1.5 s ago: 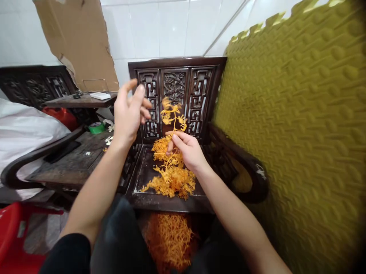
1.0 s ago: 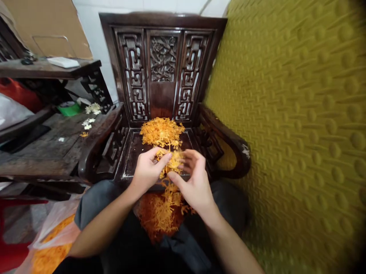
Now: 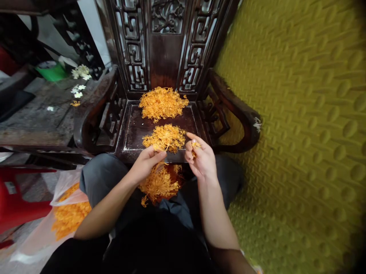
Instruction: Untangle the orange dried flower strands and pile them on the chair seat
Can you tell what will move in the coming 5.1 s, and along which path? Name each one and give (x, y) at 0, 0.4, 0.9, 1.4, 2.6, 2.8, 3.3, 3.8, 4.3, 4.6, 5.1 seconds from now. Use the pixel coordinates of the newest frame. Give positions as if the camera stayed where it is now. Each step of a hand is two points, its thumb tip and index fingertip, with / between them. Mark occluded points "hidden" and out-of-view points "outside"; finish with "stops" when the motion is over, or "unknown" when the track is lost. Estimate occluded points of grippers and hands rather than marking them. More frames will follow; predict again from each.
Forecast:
orange flower strand with branching stems: (162, 156) (165, 151) (167, 149) (166, 161) (164, 158) (160, 158) (160, 167) (147, 148) (154, 147) (156, 147) (145, 154)
left hand: (167, 152)/(162, 159) (167, 151)/(163, 157) (167, 156)/(165, 159) (164, 163)/(160, 170) (167, 164)/(157, 176) (164, 160)/(161, 174) (164, 161)/(167, 166) (145, 129)/(153, 123) (158, 141)/(157, 142) (159, 146)/(160, 145) (145, 129)/(143, 136)
right hand: (190, 141)/(189, 134) (188, 136)/(183, 141) (173, 136)/(171, 140) (175, 139)/(165, 147) (169, 138)/(170, 144) (193, 129)/(193, 136) (189, 150)/(186, 158) (151, 153)/(149, 150) unknown

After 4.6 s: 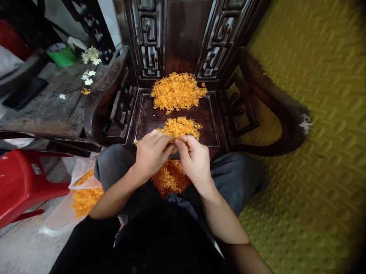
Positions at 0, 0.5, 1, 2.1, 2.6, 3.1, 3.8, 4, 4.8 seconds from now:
orange flower strand with branching stems: (170, 145) (158, 152) (156, 151) (152, 139) (155, 145) (146, 126) (139, 122) (141, 123) (143, 121)
left hand: (174, 143)/(174, 142) (158, 124)/(156, 131) (151, 118)/(153, 127) (155, 134)/(144, 137) (158, 142)/(149, 141) (152, 127)/(144, 131) (147, 124)/(141, 127) (150, 125)/(143, 129) (149, 125)/(141, 130)
right hand: (177, 142)/(174, 139) (177, 150)/(180, 154) (200, 144)/(188, 142) (189, 144)/(189, 142) (216, 137)/(205, 144) (188, 134)/(185, 134) (188, 120)/(181, 108) (168, 119)/(163, 122) (182, 126)/(176, 119)

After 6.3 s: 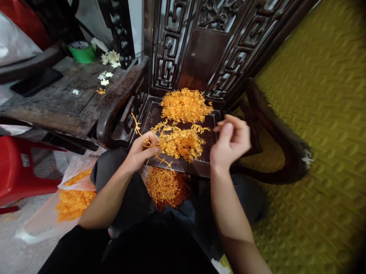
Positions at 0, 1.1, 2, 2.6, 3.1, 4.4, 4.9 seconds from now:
orange flower strand with branching stems: (156, 140) (148, 142) (145, 140) (150, 147) (137, 139) (147, 135) (146, 130)
left hand: (159, 150)/(152, 149) (146, 143)/(137, 145) (147, 143)/(134, 145) (150, 141)/(136, 145) (144, 140)/(132, 141) (168, 151)/(157, 134) (169, 138)/(152, 128)
right hand: (230, 129)/(226, 117) (234, 137)/(238, 132) (216, 149)/(214, 145) (176, 167)/(175, 168) (175, 179)/(173, 165) (249, 139)/(237, 149) (174, 154)/(175, 167)

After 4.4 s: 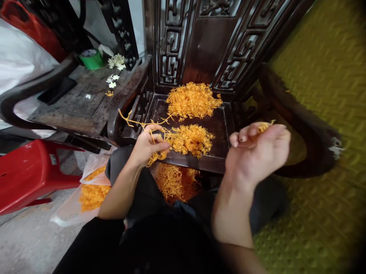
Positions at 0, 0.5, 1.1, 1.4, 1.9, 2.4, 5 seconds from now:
orange flower strand with branching stems: (152, 131) (150, 126) (143, 107) (163, 108) (160, 106) (158, 108) (208, 139)
left hand: (173, 145)/(162, 129) (173, 132)/(157, 124) (166, 106)/(150, 98) (181, 105)/(170, 97) (177, 104)/(166, 98) (174, 99)/(159, 95) (178, 138)/(174, 139)
right hand: (254, 127)/(243, 139) (179, 148)/(181, 160) (200, 154)/(200, 165) (197, 131)/(198, 134) (194, 128)/(195, 117) (174, 139)/(175, 150) (217, 127)/(214, 137)

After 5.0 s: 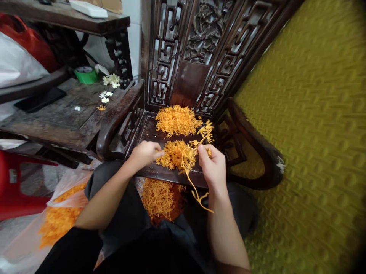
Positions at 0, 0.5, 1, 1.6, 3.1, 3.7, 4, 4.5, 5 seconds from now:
orange flower strand with branching stems: (193, 156) (167, 159) (165, 156) (164, 147) (157, 158) (159, 165) (148, 176) (157, 171) (152, 180)
left hand: (168, 154)/(163, 155) (172, 149)/(168, 148) (174, 146)/(169, 147) (172, 145)/(168, 145) (166, 147)/(164, 151) (171, 156)/(168, 163) (169, 164)/(161, 171) (171, 156)/(169, 163) (170, 156)/(166, 164)
right hand: (200, 146)/(198, 154) (202, 144)/(195, 153) (165, 162)/(163, 157) (170, 161)/(173, 152) (199, 139)/(196, 144) (181, 136)/(171, 139) (186, 126)/(185, 137) (175, 142)/(176, 138) (200, 124)/(196, 131)

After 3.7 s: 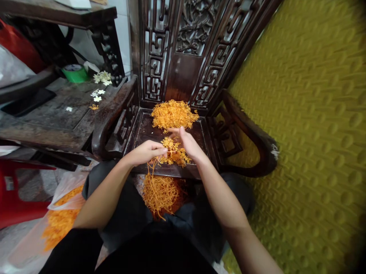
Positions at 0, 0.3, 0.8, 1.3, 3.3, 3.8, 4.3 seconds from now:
orange flower strand with branching stems: (157, 161) (147, 173) (155, 168) (151, 177) hidden hidden hidden
left hand: (168, 151)/(165, 159) (166, 159)/(159, 167) (168, 151)/(167, 159) (167, 152)/(163, 160) (183, 152)/(183, 145) (144, 186)/(150, 176) (158, 146)/(161, 144)
right hand: (177, 131)/(167, 135) (181, 120)/(181, 132) (172, 137)/(172, 133) (196, 118)/(192, 125) unknown

